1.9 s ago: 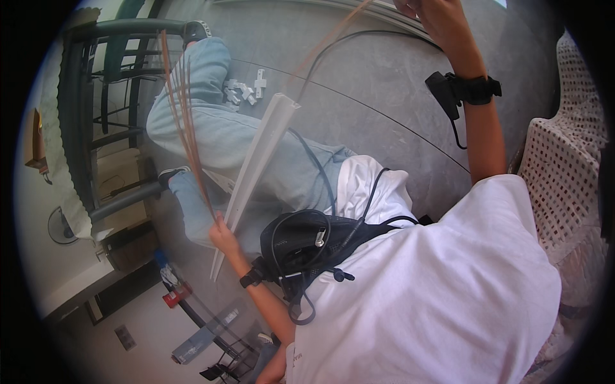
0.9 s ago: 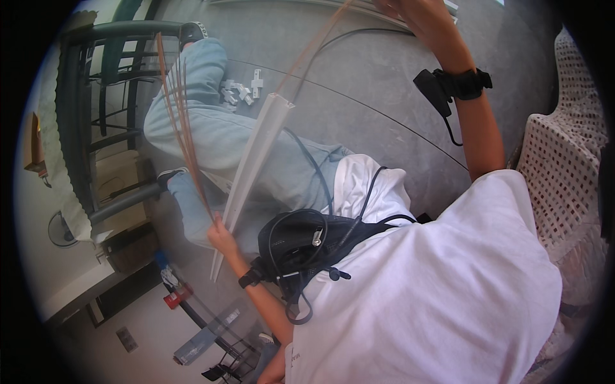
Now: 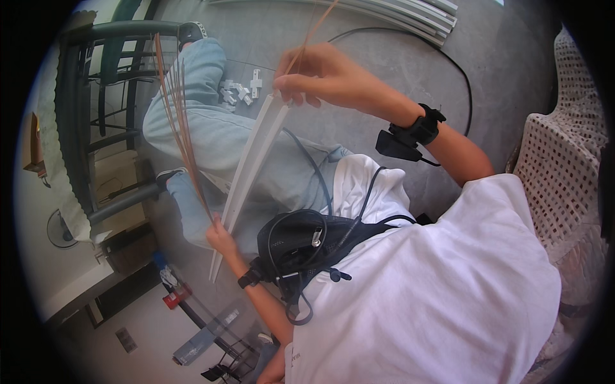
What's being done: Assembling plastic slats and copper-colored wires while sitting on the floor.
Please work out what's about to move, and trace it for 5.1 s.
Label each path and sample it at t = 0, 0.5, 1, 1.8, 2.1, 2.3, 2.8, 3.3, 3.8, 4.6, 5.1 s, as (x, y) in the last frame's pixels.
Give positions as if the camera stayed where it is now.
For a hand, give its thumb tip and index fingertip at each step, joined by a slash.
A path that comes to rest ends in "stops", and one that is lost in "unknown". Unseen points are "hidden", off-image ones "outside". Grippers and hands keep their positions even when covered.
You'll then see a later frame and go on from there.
single copper wire: (304, 43) (307, 48) (303, 58) (311, 49) (309, 51) (306, 53) (293, 59) (297, 53) (295, 52) (299, 54) (290, 59)
right hand: (281, 82)/(281, 90) (282, 77)/(279, 82) (279, 82)/(284, 88) (274, 73)/(288, 80) (272, 74)/(287, 80) (273, 75)/(286, 81) (282, 54)/(285, 77) (302, 31)/(301, 56) (303, 31)/(295, 66) (318, 20)/(298, 58) (313, 23)/(295, 55)

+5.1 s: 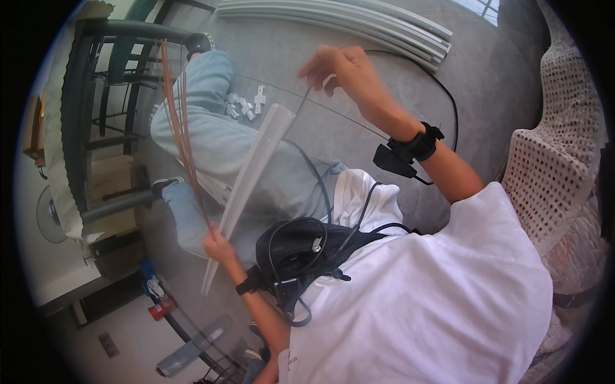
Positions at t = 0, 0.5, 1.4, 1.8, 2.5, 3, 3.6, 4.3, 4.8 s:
single copper wire: (302, 77) (310, 68) (315, 54) (312, 57) (309, 71) (317, 57) (313, 65) (298, 88) hidden
right hand: (325, 46)/(306, 74) (324, 52)/(318, 68) (344, 22)/(334, 40) (336, 23)/(323, 40) (318, 39)/(316, 69) (347, 9)/(334, 33) (328, 27)/(318, 55) outside (257, 92)/(237, 95)

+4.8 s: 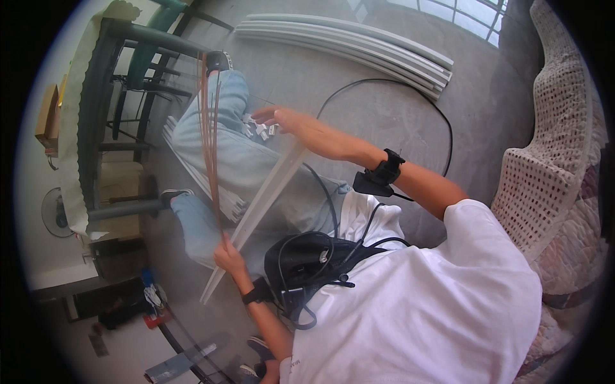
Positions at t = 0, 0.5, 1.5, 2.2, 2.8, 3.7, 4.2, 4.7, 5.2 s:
bundle of copper wires: (213, 187) (217, 186) (230, 193) (235, 213) (238, 207) (210, 192) stops
white plastic slat: (258, 205) (259, 208) (258, 217) (249, 230) (253, 227) (245, 215) stops
small white plastic connector: hidden hidden hidden hidden (311, 72) (304, 106) (290, 115) (287, 116) (287, 122)
right hand: (279, 114)/(259, 115) (342, 30)/(323, 15) (289, 81)/(285, 89) (299, 128)/(297, 124) (310, 50)/(308, 55) (301, 78)/(309, 92) (295, 88)/(298, 96) (288, 92)/(294, 93) (287, 99)/(293, 100)

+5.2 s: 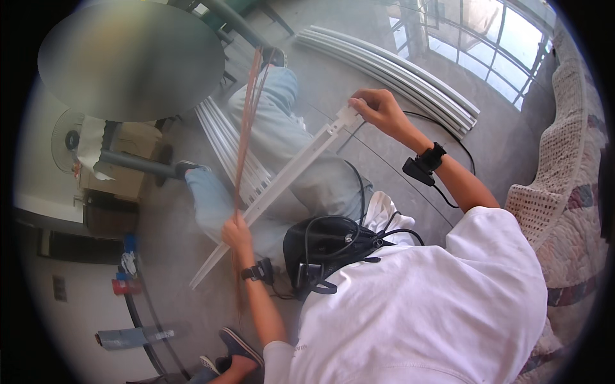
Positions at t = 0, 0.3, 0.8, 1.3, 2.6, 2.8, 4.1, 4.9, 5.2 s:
bundle of copper wires: (239, 171) (241, 174) (251, 181) (208, 193) (249, 193) (250, 196) stops
white plastic slat: (266, 198) (262, 201) (232, 221) (204, 214) (212, 153) (211, 151) (206, 169) (211, 158) (210, 158)
small white plastic connector: (343, 119) (334, 130) (359, 114) (378, 142) hidden hidden hidden hidden hidden
left hand: (237, 205)/(236, 213) (238, 207)/(237, 214) (243, 204)/(246, 212) (195, 228)/(201, 226) (230, 209)/(234, 210) (232, 210)/(236, 212) (233, 215)/(242, 221) stops
right hand: (351, 100)/(352, 104) (343, 112)/(345, 114) (328, 174)/(310, 153) (319, 168)/(326, 146) (245, 163)/(251, 146) (245, 168)/(250, 151) (276, 204)/(258, 180) (264, 188)/(259, 176) (261, 187)/(256, 175)

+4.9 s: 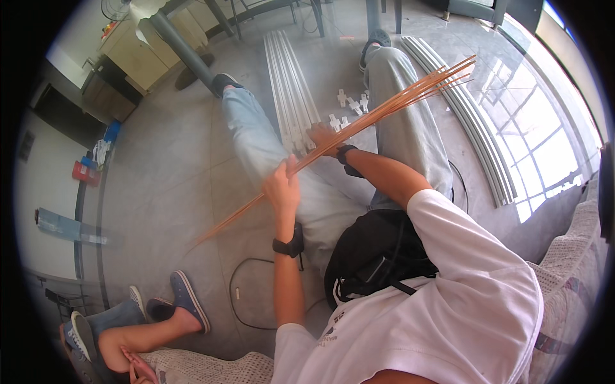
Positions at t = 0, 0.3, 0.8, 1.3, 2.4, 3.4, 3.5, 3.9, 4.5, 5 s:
bundle of copper wires: (322, 150) (322, 150) (320, 155) (320, 155) (320, 156) (320, 156) (320, 155) (322, 152) (310, 133) (325, 133)
left hand: (292, 155)/(289, 170) (292, 155)/(289, 171) (293, 157)/(290, 173) (294, 158)/(289, 174) (293, 160)/(289, 177) (293, 158)/(289, 176) (293, 158)/(289, 176) (293, 159)/(290, 174) (278, 160)/(274, 154) (283, 152)/(281, 162)
right hand: (308, 148)/(310, 134) (307, 145)/(308, 131) (303, 153)/(294, 122) (303, 153)/(294, 127) (288, 153)/(281, 140) (302, 154)/(306, 122) (302, 154)/(305, 122) (302, 121)/(311, 104) (483, 85)/(478, 82) (491, 165)/(500, 162)

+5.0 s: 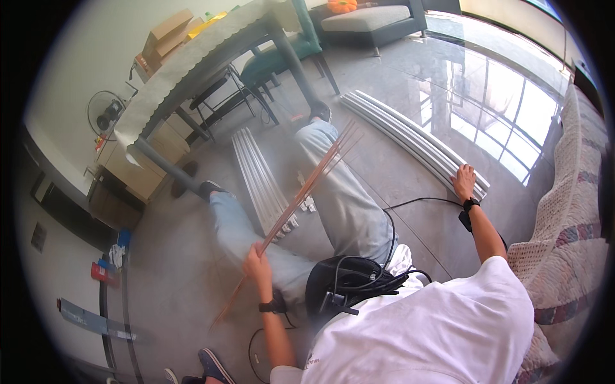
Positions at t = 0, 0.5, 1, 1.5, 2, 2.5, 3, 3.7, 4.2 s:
bundle of copper wires: (285, 216) (290, 224) (291, 234) (317, 244) (324, 229) (321, 231) stops
white plastic slat: (408, 137) (409, 141) (321, 127) (306, 242) (313, 241) (309, 244) (310, 243) stops
left hand: (257, 240)/(260, 247) (261, 241)/(262, 243) (267, 244)/(261, 235) (285, 245)/(280, 234) (285, 247)/(286, 252) stops
right hand: (453, 175)/(460, 166) (451, 178)/(457, 176) (444, 164)/(440, 146) (387, 207)/(375, 192) (351, 210)/(346, 214) (351, 217)/(347, 215) (378, 187)/(373, 186) (444, 139)/(435, 139) (434, 155)/(426, 165)

